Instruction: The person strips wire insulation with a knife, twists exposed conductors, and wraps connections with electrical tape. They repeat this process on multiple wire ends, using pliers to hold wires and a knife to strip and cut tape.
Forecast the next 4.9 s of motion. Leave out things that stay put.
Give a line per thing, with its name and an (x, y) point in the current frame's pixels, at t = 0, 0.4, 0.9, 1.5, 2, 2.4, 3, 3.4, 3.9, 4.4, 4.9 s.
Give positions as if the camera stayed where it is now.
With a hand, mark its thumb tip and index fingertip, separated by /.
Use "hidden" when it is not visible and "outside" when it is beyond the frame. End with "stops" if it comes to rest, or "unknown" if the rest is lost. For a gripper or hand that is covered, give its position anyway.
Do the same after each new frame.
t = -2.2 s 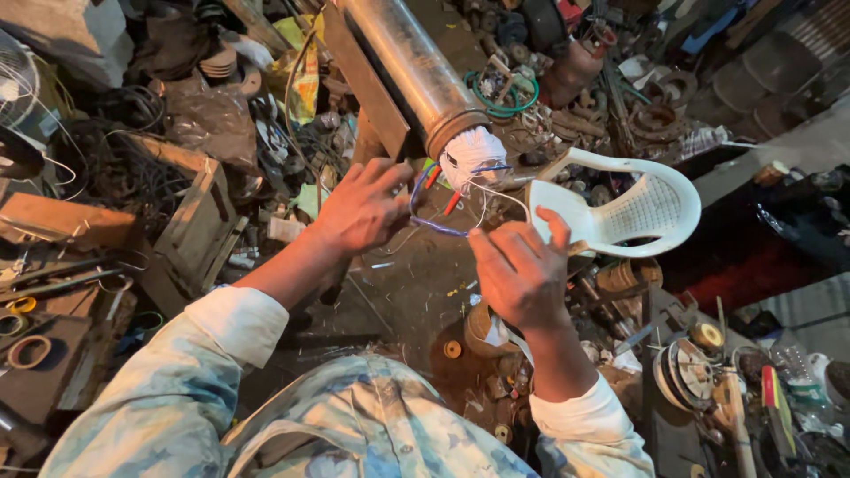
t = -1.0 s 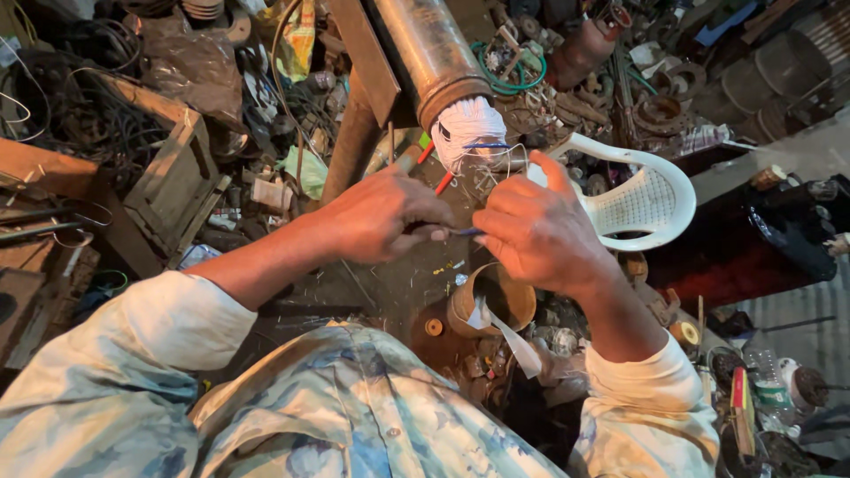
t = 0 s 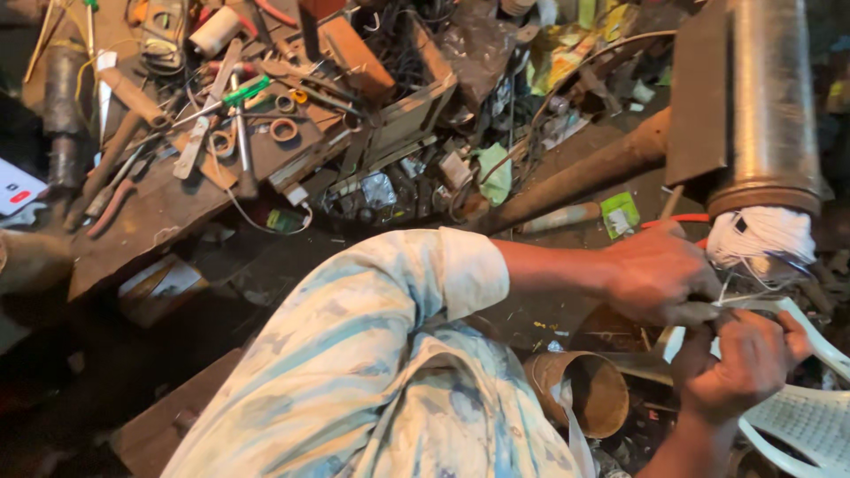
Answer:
brown cable with blue wire ends: (719, 307) (690, 287) (663, 248) stops
black tape strip: hidden hidden hidden hidden hidden hidden (271, 95) (356, 156) (360, 167) (360, 170) (352, 165)
left hand: (706, 318)/(697, 307) (632, 296)/(673, 257) (346, 208)/(337, 186) (242, 113)/(235, 100) (248, 95)/(249, 94) (242, 91)/(246, 92) (290, 87)/(284, 83) (351, 149)/(352, 144) (349, 164)/(353, 153) (353, 160)/(358, 165) (349, 144)/(353, 153)
right hand: (698, 319)/(715, 337) (712, 337)/(729, 330) (580, 308)/(606, 299) (517, 230)/(538, 233) (490, 225)/(507, 223) (479, 219)/(494, 216) (441, 205)/(452, 191) (349, 168)/(363, 154) (365, 183)/(369, 175) (356, 178)/(362, 179) (355, 176)/(363, 182)

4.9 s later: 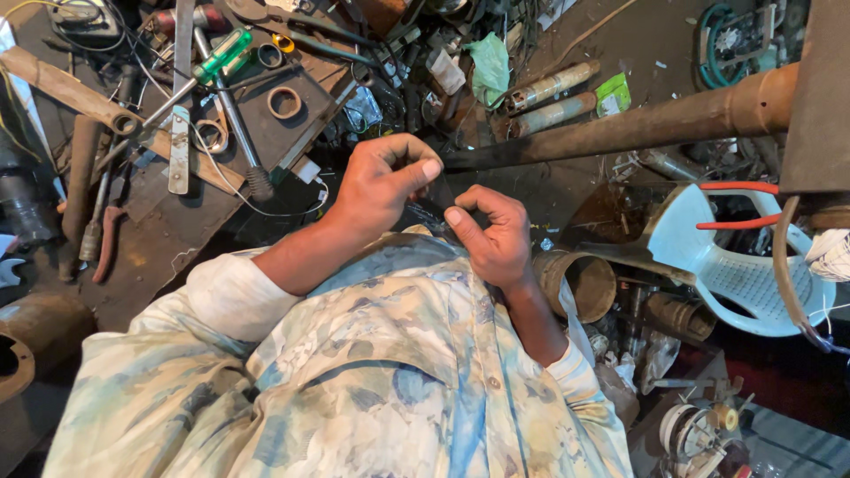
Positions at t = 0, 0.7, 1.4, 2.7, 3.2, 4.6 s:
brown cable with blue wire ends: (785, 288) (785, 288) (785, 288) (785, 288) (785, 288) (695, 259)
black tape strip: (441, 193) (452, 195) (450, 190) (455, 188) (440, 178) (573, 283)
left hand: (435, 167)/(435, 172) (447, 171)/(444, 173) (441, 160)/(440, 165) (448, 165)/(446, 166) (422, 134)/(425, 142) (660, 240)/(676, 232)
right hand: (451, 211)/(457, 213) (460, 214)/(463, 207) (463, 212)/(468, 216) (464, 206)/(464, 194) (457, 209)/(465, 217) (576, 287)/(571, 285)

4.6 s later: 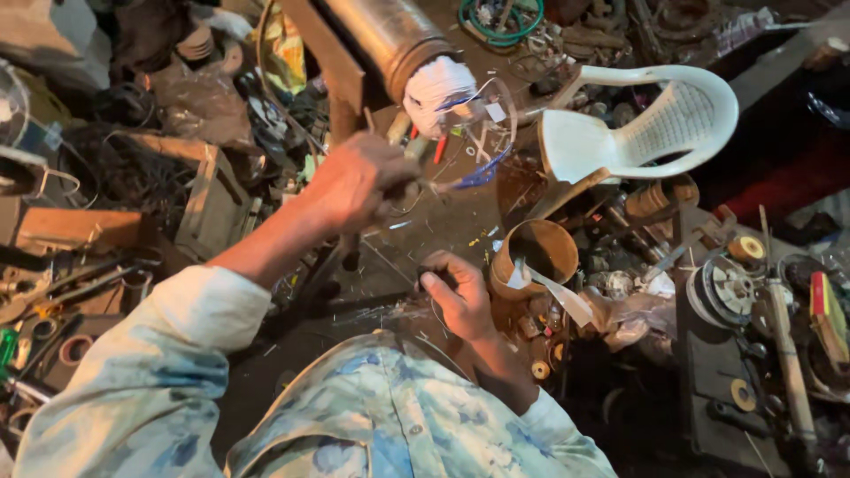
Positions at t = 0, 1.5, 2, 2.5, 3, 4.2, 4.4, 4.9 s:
brown cable with blue wire ends: (432, 187) (484, 200) (488, 198) (498, 185) (484, 150) (501, 155) (499, 157) (485, 158)
black tape strip: (424, 276) (487, 238) (509, 210) (505, 194) (489, 137) (505, 174) (507, 179) (483, 155)
left hand: (413, 195)/(415, 180) (474, 218)/(482, 192) (479, 219)/(482, 196) (488, 202)/(487, 189) (474, 188)/(489, 165) (490, 164)/(488, 157) (488, 170)/(488, 156) (459, 204)/(484, 168)
right hand: (427, 277)/(425, 279) (496, 227)/(492, 228) (511, 209)/(523, 197) (507, 216)/(498, 213) (495, 149)/(500, 143) (509, 187)/(504, 177) (520, 200)/(520, 196) (484, 157)/(483, 147)

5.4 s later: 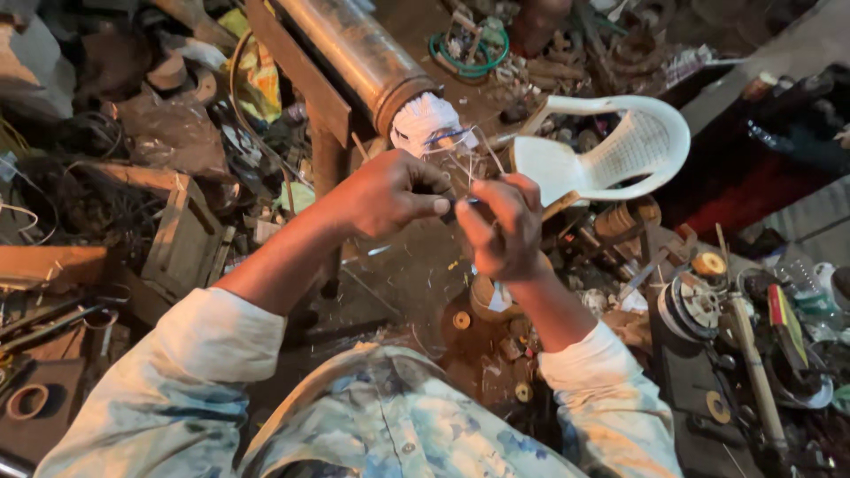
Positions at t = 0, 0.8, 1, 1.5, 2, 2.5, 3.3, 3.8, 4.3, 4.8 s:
brown cable with blue wire ends: (454, 202) (444, 174) (447, 181) (462, 189) (458, 180) (442, 180) (443, 177) (448, 173) (442, 184) (446, 191)
black tape strip: (452, 212) (451, 175) (451, 175) (463, 202) (462, 190) hidden hidden hidden (456, 197) hidden
left hand: (442, 211)/(443, 203) (440, 213)/(447, 183) (440, 210)/(453, 187) (455, 197)/(459, 198) (448, 178)/(451, 177) (430, 209)/(445, 180) (432, 185)/(433, 184) (441, 192)/(438, 176) (425, 214)/(440, 188) (425, 223)/(433, 196)
right hand: (463, 204)/(460, 203) (459, 165)/(463, 157) (453, 173)/(454, 167) (461, 191)/(466, 182) (476, 208)/(480, 212) (449, 168)/(450, 167) (454, 191)/(451, 186) (458, 174)/(464, 171) (451, 188)/(448, 167) (455, 214)/(461, 194)

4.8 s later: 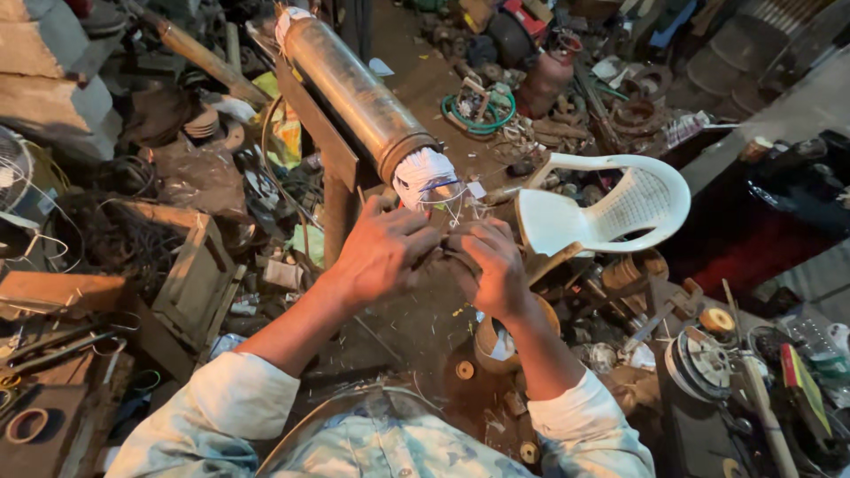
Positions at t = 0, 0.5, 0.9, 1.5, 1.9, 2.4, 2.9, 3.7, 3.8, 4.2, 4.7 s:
brown cable with blue wire ends: (444, 240) (408, 232) stops
blue electrical tape roll: (25, 426) (25, 426) (25, 426) (25, 426) (13, 409) (170, 368) (236, 364) (267, 373) (273, 388) (297, 407) (311, 401)
left hand: (421, 270)/(429, 244) (337, 314)/(320, 262) (193, 431)/(145, 415) (27, 433)/outside outside (111, 413)/(100, 390) (213, 407)/(205, 390) (252, 409)/(258, 396) (254, 408)/(266, 405) (272, 420)/(292, 424) (290, 410)/(303, 415)
right hand: (450, 262)/(456, 244) (427, 305)/(434, 285) (335, 320)/(333, 306) (253, 345)/(249, 327) (217, 363)/(208, 348) (127, 408)/(111, 355) (217, 401)/(190, 347) (266, 393)/(247, 352) (276, 398)/(254, 369) (299, 414)/(276, 401) (309, 409)/(302, 397)

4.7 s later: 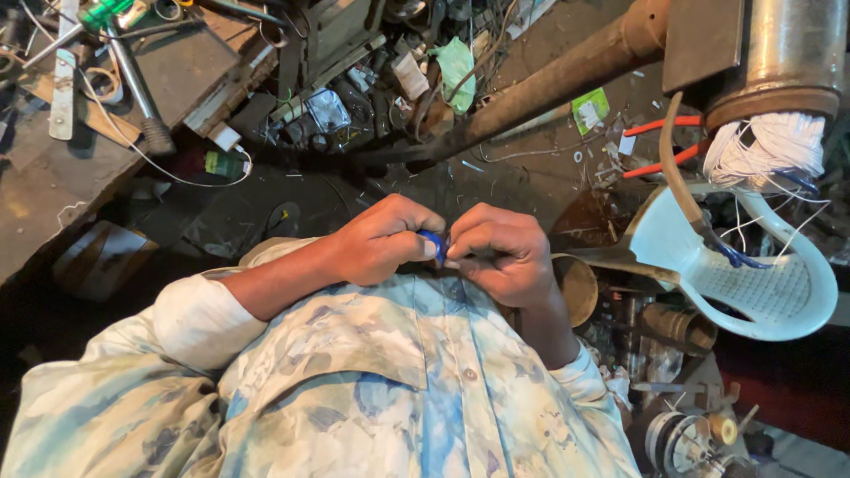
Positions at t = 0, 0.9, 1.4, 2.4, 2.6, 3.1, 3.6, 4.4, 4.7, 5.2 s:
brown cable with blue wire ends: (685, 199) (685, 199) (685, 199) (685, 199) (685, 199) (685, 199) (685, 199) (647, 252) (649, 248) (642, 240)
blue electrical tape roll: (433, 247) (408, 229) (373, 196) (399, 160) (395, 161) (415, 192) (544, 259) (635, 244) (630, 244) (639, 237)
left hand: (429, 251)/(432, 261) (399, 234)/(402, 246) (357, 186)/(354, 206) (348, 154)/(354, 110) (357, 153)/(372, 114) (412, 161)/(416, 144) (596, 207)/(655, 186) (628, 255)/(692, 224) (644, 249)/(684, 229) (634, 232)/(685, 221)
right hand: (449, 267)/(455, 254) (415, 230)/(418, 214) (371, 193)/(369, 181) (381, 166)/(385, 156) (372, 173)/(381, 162) (419, 200)/(419, 207) (549, 282)/(547, 274) (621, 270)/(635, 256) (616, 265)/(624, 257) (624, 258)/(637, 249)

